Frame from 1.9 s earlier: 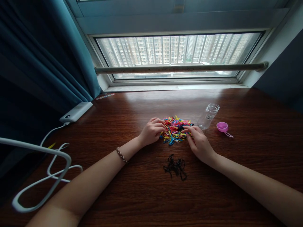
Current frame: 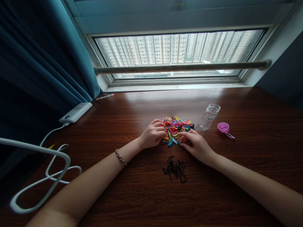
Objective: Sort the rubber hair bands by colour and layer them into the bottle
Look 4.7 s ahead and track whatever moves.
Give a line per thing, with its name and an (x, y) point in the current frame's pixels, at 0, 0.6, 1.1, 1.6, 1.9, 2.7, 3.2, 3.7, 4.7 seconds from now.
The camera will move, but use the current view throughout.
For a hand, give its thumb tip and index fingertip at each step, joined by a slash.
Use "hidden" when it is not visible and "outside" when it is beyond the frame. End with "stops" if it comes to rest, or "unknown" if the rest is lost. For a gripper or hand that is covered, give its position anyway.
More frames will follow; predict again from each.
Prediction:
black hair band: hidden hidden (183, 135) (183, 143) (179, 161) hidden hidden hidden hidden
left hand: (164, 135)/(167, 138) (165, 137)/(170, 138) (163, 134)/(168, 137) (161, 133)/(169, 136) (162, 128)/(169, 129) (169, 133)/(171, 131) (168, 131)/(169, 132) (166, 129)/(167, 130) (159, 124)/(157, 124)
right hand: (183, 143)/(177, 136) (183, 141)/(180, 137) (185, 138)/(182, 134) (185, 143)/(181, 140) (182, 156)/(177, 154) (188, 136)/(185, 138) (188, 136)/(185, 138) (189, 136)/(184, 131) (188, 138)/(179, 135)

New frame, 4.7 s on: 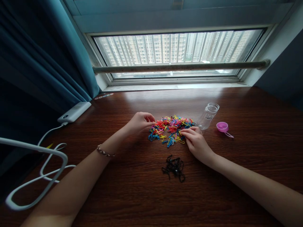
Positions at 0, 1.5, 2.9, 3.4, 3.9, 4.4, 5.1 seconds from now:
left hand: (158, 124)/(156, 123) (160, 124)/(164, 121) (169, 139)/(169, 138) (174, 148)/(181, 131) (167, 130)/(168, 122) (163, 128)/(167, 123) (173, 140)/(178, 134)
right hand: (187, 137)/(179, 134) (189, 136)/(180, 133) (185, 144)/(180, 139) (191, 135)/(189, 128) (187, 137)/(184, 131) (188, 133)/(185, 130) (185, 134)/(184, 131)

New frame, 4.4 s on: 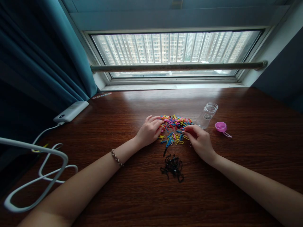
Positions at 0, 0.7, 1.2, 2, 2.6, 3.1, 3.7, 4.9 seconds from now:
black hair band: (165, 152) (165, 152) (165, 152) (165, 152) (165, 152) (173, 151) (175, 164) hidden
black hair band: hidden hidden hidden hidden hidden hidden (181, 132) (169, 166)
left hand: (162, 128)/(165, 123) (172, 140)/(177, 134) (173, 140)/(176, 139) (173, 139)/(176, 139) (173, 142)/(174, 143) (168, 154)/(167, 156) (170, 166)/(173, 170) (156, 121)/(154, 127)
right hand: (186, 132)/(184, 130) (184, 134)/(183, 131) (181, 142)/(178, 139) (180, 143)/(173, 137) (180, 142)/(180, 141) (185, 133)/(182, 122) (185, 134)/(181, 131) (176, 163)/(170, 161)

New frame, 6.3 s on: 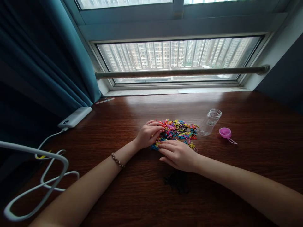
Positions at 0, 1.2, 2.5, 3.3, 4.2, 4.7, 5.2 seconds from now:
pile of colourful hair bands: (176, 132) (172, 135) (170, 136) stops
black hair band: hidden (160, 128) (180, 180) hidden hidden hidden hidden
black hair band: hidden hidden hidden (167, 136) (176, 177) hidden hidden
left hand: (160, 133)/(166, 131) (160, 127)/(160, 126) (181, 183)/(182, 185) (166, 136)/(166, 136) (175, 181)/(176, 177) (165, 134)/(164, 134) (164, 136)/(164, 137)
right hand: (161, 160)/(159, 154) (172, 139)/(163, 136) (175, 128)/(173, 127) (171, 143)/(169, 144) (173, 140)/(167, 130) (174, 133)/(172, 124) (174, 130)/(174, 124)

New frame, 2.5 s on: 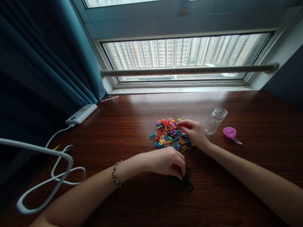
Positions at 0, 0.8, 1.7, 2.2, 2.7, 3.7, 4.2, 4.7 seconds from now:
black hair band: hidden (170, 135) (180, 174) hidden hidden hidden hidden hidden
black hair band: hidden hidden hidden hidden hidden (176, 129) (173, 154) hidden
black hair band: hidden hidden hidden hidden hidden (165, 130) (165, 129) (181, 159)
left hand: (185, 180)/(186, 182) (169, 134)/(169, 134) (179, 178)/(180, 174) (168, 132)/(168, 132) (167, 134)/(168, 135) (165, 130)/(166, 130) (166, 130)/(166, 128) (179, 155)/(181, 157)
right hand: (179, 127)/(176, 125) (175, 141)/(173, 142) (177, 138)/(171, 129) (178, 131)/(175, 123) (178, 128)/(178, 122) (177, 130)/(177, 125) (175, 150)/(175, 150) (180, 131)/(174, 129)

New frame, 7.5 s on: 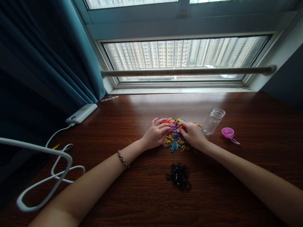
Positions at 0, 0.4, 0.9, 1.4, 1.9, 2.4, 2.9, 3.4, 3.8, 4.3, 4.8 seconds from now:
left hand: (167, 133)/(173, 131) (167, 135)/(173, 134) (166, 132)/(169, 131) (168, 135)/(172, 133) (168, 133)/(172, 131) (167, 133)/(170, 129) (165, 127)/(168, 126) (165, 126)/(165, 125) (164, 125)/(163, 124) (164, 126)/(163, 121) (165, 126)/(164, 123)
right hand: (180, 128)/(177, 128) (182, 128)/(176, 122) (181, 128)/(179, 130) (182, 127)/(179, 126) (180, 129)/(174, 125) (180, 129)/(174, 130) (181, 128)/(175, 128) (180, 124)/(178, 126) (181, 124)/(180, 126) (178, 126)/(177, 127) (174, 132)/(174, 133)

